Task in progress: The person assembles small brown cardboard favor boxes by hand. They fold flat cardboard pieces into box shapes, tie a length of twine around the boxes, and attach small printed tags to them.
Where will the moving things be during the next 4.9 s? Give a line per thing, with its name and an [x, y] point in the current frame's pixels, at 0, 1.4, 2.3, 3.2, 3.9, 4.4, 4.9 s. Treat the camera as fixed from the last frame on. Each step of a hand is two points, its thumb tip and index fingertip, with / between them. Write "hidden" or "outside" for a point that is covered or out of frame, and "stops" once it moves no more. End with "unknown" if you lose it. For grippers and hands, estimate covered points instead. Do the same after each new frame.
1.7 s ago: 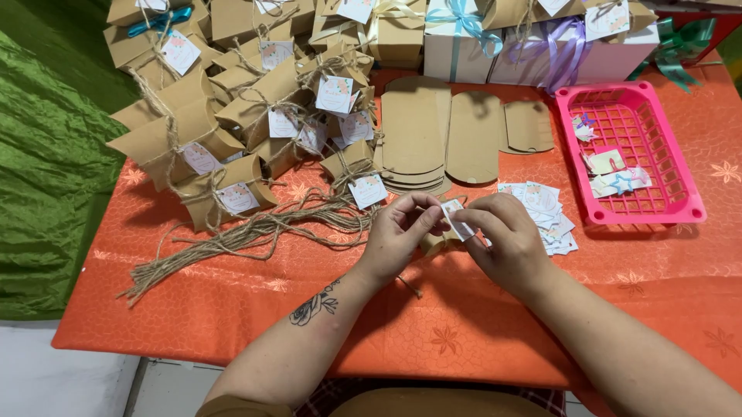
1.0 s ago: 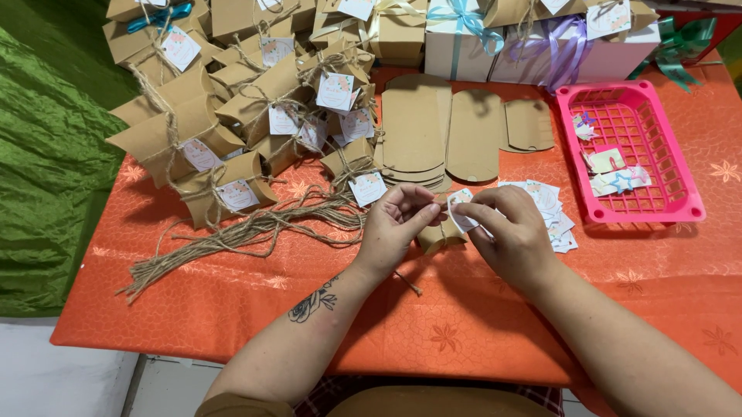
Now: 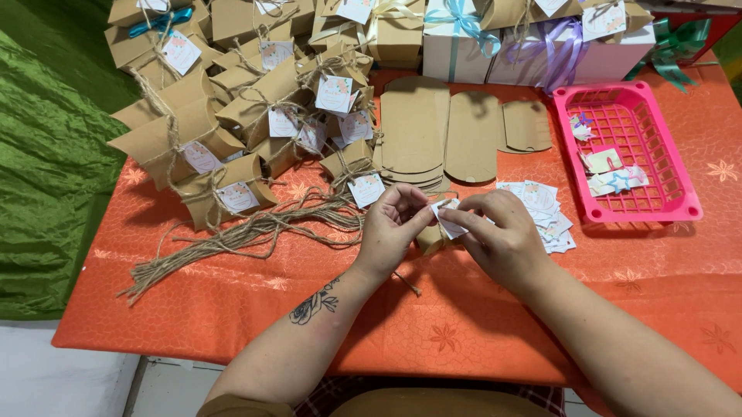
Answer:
white printed gift tag: [450, 218] [453, 211] [466, 219] hidden hidden [471, 223] [462, 225]
length of jute twine: [439, 231] [432, 216] [432, 215] [432, 221] [442, 230] [444, 221] [440, 222]
left hand: [432, 209]/[425, 199] [412, 189]/[412, 183] [384, 175]/[379, 165] [426, 224]/[420, 224] [431, 221]/[441, 213] [436, 229]/[442, 202] [433, 226]/[427, 220]
right hand: [471, 216]/[442, 210] [475, 210]/[465, 214] [453, 218]/[441, 204] [439, 228]/[437, 220] [442, 229]/[442, 224] [444, 213]/[444, 206] [464, 195]/[473, 170]

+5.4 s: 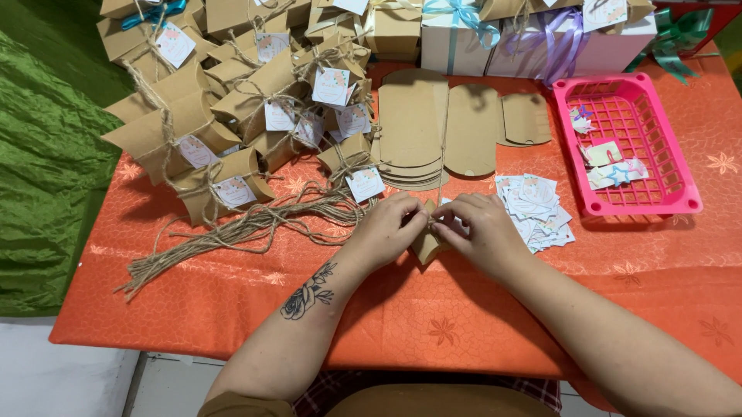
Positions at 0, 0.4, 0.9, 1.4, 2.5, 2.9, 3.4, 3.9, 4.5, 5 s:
small brown pillow box: [429, 237] [431, 238] [440, 239] [439, 230] [446, 234] [440, 232] [443, 225] [447, 226] [450, 230] [451, 232]
white printed gift tag: [450, 208] [446, 204] [450, 202] [450, 201] [469, 213] [469, 219] [467, 207] [464, 208] [472, 200] [468, 199]
length of jute twine: [431, 221] [431, 221] [435, 228] [441, 221] [445, 226] [442, 221] [443, 217] [445, 222] [448, 215] [450, 209]
left hand: [427, 214]/[423, 221] [425, 213]/[424, 223] [437, 245]/[434, 219] [436, 243]/[431, 217] [428, 226]/[422, 224] [416, 220]/[413, 218] [419, 221]/[427, 199] [428, 223]/[427, 211] [447, 222]/[455, 220] [447, 223]/[447, 214]
right hand: [438, 227]/[435, 218] [438, 223]/[442, 219] [444, 228]/[447, 226] [455, 219]/[448, 210] [483, 235]/[501, 255] [489, 237]/[499, 250] [494, 226]/[496, 229] [444, 224]/[439, 232] [452, 237]/[450, 229] [458, 213]/[455, 229]

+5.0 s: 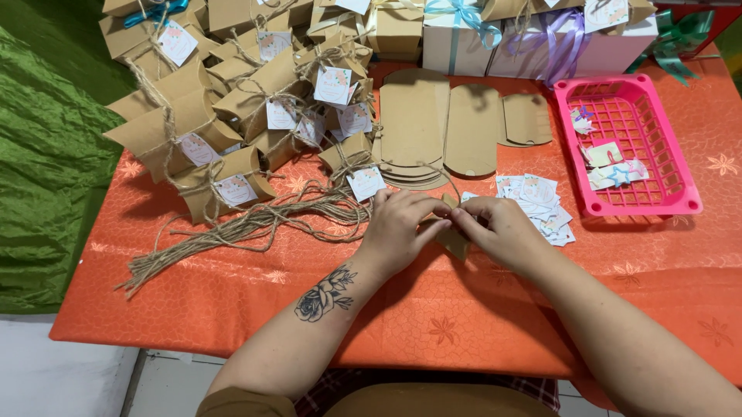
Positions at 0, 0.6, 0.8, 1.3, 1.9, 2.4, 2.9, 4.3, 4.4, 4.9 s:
small brown pillow box: [452, 231] [454, 233] [455, 235] [449, 228] [445, 232] [443, 222] [440, 206] [352, 142] [352, 142] [358, 146]
white printed gift tag: [468, 198] [462, 198] [460, 198] [455, 198] [452, 197] [449, 196] [463, 191] [357, 171] [348, 163] [355, 170]
length of jute twine: [451, 208] [452, 222] [451, 221] [447, 219] [446, 225] [441, 218] [446, 210] [356, 142] [354, 138] [358, 143]
left hand: [448, 222]/[447, 213] [447, 227]/[451, 216] [453, 228]/[454, 220] [443, 222]/[441, 221] [432, 238]/[435, 223] [418, 232]/[418, 202] [430, 217]/[418, 183] [318, 141]/[318, 127] [318, 139]/[317, 125] [344, 157]/[334, 136]
right hand: [458, 212]/[456, 228] [460, 208]/[451, 208] [459, 211]/[452, 207] [462, 222]/[456, 220] [461, 228]/[469, 228] [466, 235]/[471, 212] [461, 218]/[470, 175] [455, 208]/[450, 201] [454, 209]/[450, 202] [458, 228]/[453, 222]

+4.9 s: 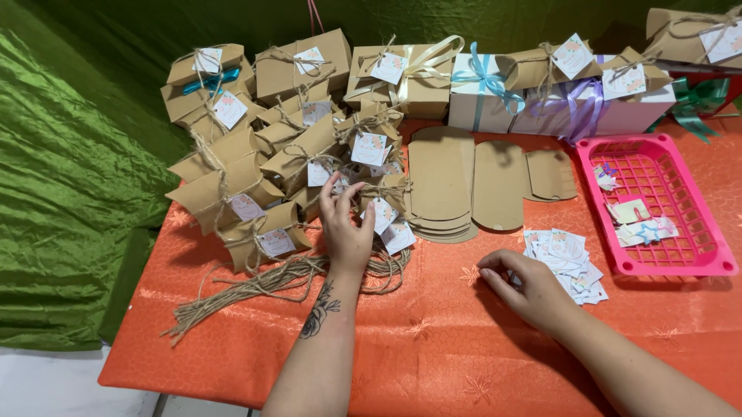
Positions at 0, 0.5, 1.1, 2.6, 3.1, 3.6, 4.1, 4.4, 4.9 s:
white printed gift tag: [381, 214] [365, 207] stops
length of jute twine: [384, 189] [369, 182] stops
small brown pillow box: [551, 174] [551, 174] [551, 174] [551, 174] [551, 174] [541, 161] [546, 152] [468, 219] [449, 251]
left hand: [372, 202]/[363, 184] [410, 225]/[421, 218] [417, 223]/[423, 219] [434, 242]/[442, 236] [433, 241]/[440, 234] [434, 242]/[441, 237] [430, 242]/[436, 235] [446, 249]/[435, 197] [463, 281]/[449, 212]
right hand: [483, 272]/[478, 266] [463, 278]/[460, 267] [454, 278]/[456, 274] [483, 248]/[480, 241] [536, 201]/[510, 190] [524, 187]/[541, 167] [552, 173]/[557, 167] [500, 224]/[501, 210] [453, 270]/[451, 234]

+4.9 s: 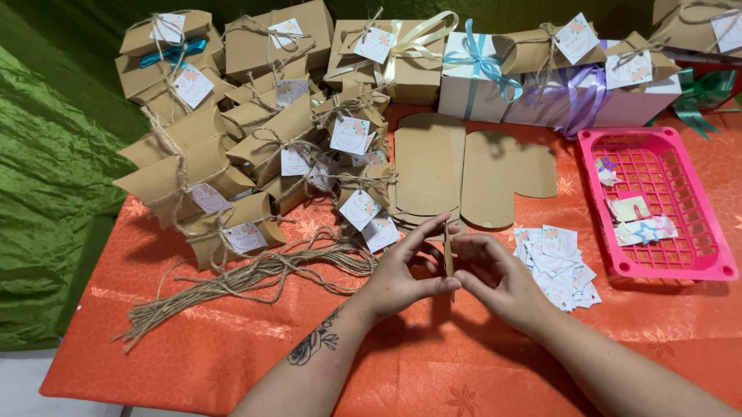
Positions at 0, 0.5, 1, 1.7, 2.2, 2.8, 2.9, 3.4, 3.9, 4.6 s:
small brown pillow box: [449, 257] [449, 255] [445, 251] [450, 257] [449, 255] [447, 255] [451, 254] [442, 257] [460, 247] [453, 258]
left hand: [463, 290]/[448, 215] [462, 290]/[453, 224] [459, 276]/[451, 227] [456, 293]/[451, 237] [456, 291]/[450, 229] [447, 258]/[441, 227] [443, 252]/[445, 234] [426, 238]/[453, 237] [435, 248]/[452, 232] [460, 286]/[451, 224]
right hand: [451, 276]/[449, 237] [443, 285]/[454, 240] [448, 286]/[459, 228] [451, 294]/[444, 249] [454, 291]/[456, 240] [473, 259]/[462, 243] [480, 250]/[471, 240] [465, 263]/[479, 223] [455, 283]/[469, 216] [502, 237]/[482, 210]

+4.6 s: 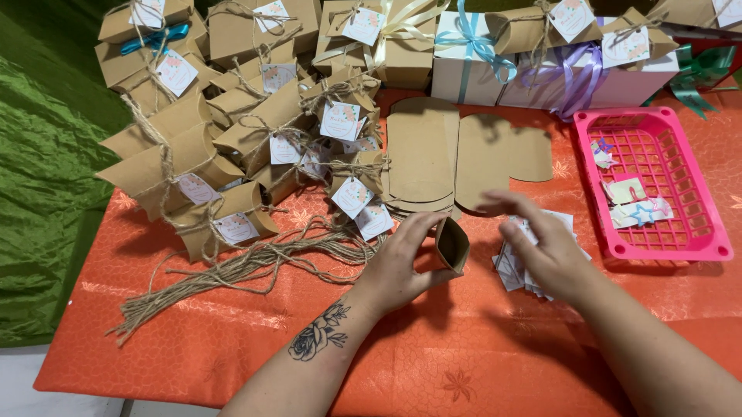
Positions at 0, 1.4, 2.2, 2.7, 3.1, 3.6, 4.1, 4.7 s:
small brown pillow box: [451, 246] [451, 235] [443, 229] [448, 239] [453, 250] [451, 255] stops
purple and white star clips on card: [602, 153] [504, 219] hidden hidden hidden hidden hidden hidden
left hand: [458, 274]/[449, 212] [449, 268]/[439, 214] [453, 263]/[427, 211] [443, 242]/[444, 224] [445, 242]/[449, 234] [448, 244]/[450, 234] [448, 247]/[453, 230] [439, 249]/[450, 228]
right hand: [501, 224]/[481, 196] [526, 211]/[515, 196] [466, 248]/[468, 208] [475, 233]/[464, 222] [464, 244]/[449, 234] [469, 245]/[452, 236] [463, 250]/[449, 238] [467, 252]/[452, 237]

